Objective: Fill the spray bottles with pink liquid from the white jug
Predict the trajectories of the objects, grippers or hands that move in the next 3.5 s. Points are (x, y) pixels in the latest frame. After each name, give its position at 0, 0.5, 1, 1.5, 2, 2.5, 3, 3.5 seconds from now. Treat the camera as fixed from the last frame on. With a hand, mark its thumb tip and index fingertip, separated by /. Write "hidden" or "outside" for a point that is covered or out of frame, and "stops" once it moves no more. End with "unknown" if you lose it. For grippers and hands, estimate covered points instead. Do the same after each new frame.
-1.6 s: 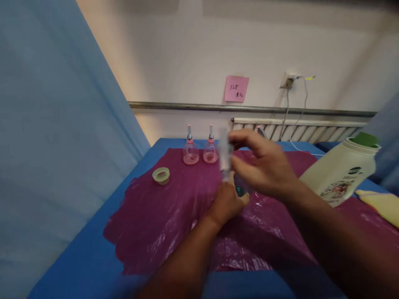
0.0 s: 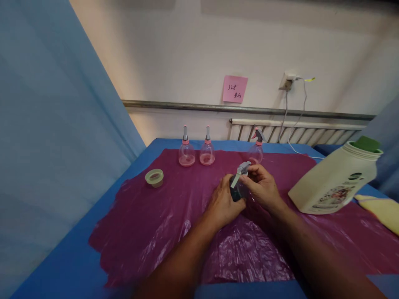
teal spray bottle: (237, 190) (236, 189) (237, 189) (236, 188) (235, 188) (239, 183) (237, 154) (237, 154)
grey and white spray head: (242, 171) (239, 168) (239, 167) (238, 166) (239, 165) (241, 154) (241, 133) (240, 134)
left hand: (242, 199)/(240, 181) (244, 195)/(241, 174) (243, 196)/(236, 170) (242, 194)/(235, 169) (242, 194)/(234, 168) (241, 194)/(229, 166) (233, 192)/(226, 170) (234, 192)/(234, 176)
right hand: (238, 177)/(245, 172) (235, 175)/(246, 171) (243, 173)/(242, 163) (238, 174)/(242, 160) (236, 174)/(239, 163) (239, 164)/(239, 159) (237, 142)/(242, 141) (237, 141)/(244, 133)

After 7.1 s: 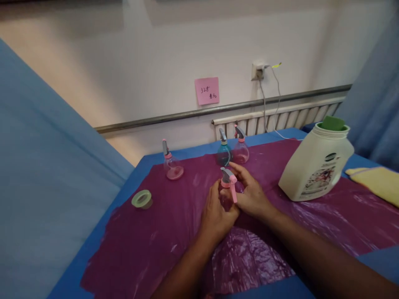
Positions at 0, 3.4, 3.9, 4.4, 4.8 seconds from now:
grey and pink spray head: (229, 179) hidden (151, 254) (146, 250) (146, 250)

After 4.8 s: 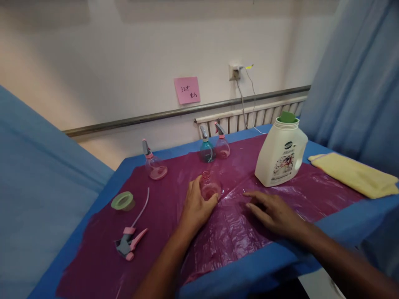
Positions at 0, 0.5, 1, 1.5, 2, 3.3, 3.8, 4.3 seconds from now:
pink spray bottle: (210, 187) (211, 190) (212, 190) (211, 193) (211, 193) (210, 187) (205, 187) (194, 191)
white jug with green spout: (281, 154) (281, 154) (281, 154) (281, 154) (281, 154) (281, 153) (273, 152) (265, 151)
left hand: (215, 194)/(204, 176) (216, 197)/(207, 179) (220, 201)/(201, 178) (121, 193)/(116, 186) (123, 196)/(123, 201) (218, 193)/(203, 174) (212, 191)/(197, 173) (201, 195)/(186, 178)
right hand: (248, 204)/(241, 196) (251, 211)/(245, 207) (254, 219)/(248, 215) (253, 220)/(247, 215) (261, 236)/(249, 222) (291, 150)/(292, 150) unknown

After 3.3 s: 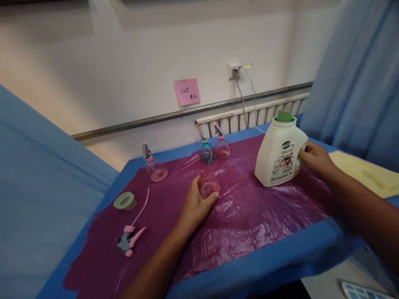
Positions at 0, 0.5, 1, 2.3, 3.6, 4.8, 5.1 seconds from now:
pink spray bottle: (209, 188) (204, 187) (193, 192) (184, 187) (173, 191) stops
white jug with green spout: (281, 153) (272, 152) (263, 152) (243, 164) (240, 170) stops
left hand: (217, 193)/(203, 175) (211, 192)/(197, 174) (200, 195)/(186, 179) (192, 193)/(178, 174) (178, 202)/(173, 177) (173, 203)/(177, 177) (172, 203)/(177, 175)

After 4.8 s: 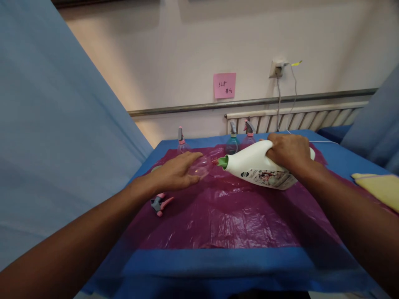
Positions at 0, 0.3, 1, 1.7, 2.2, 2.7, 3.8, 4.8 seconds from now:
right hand: (266, 145)/(270, 145) (266, 144)/(270, 144) (263, 145)/(267, 144) (263, 145)/(265, 145) (264, 146)/(264, 145) stops

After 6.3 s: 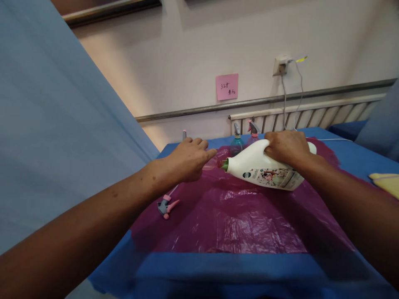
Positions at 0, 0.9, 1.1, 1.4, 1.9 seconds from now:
pink spray bottle: (211, 163) (212, 161) (213, 160) (217, 158) (221, 157)
left hand: (199, 165)/(214, 155) (202, 160)/(214, 154) (203, 160)/(217, 153) (209, 155)/(220, 152) (216, 152)/(223, 154)

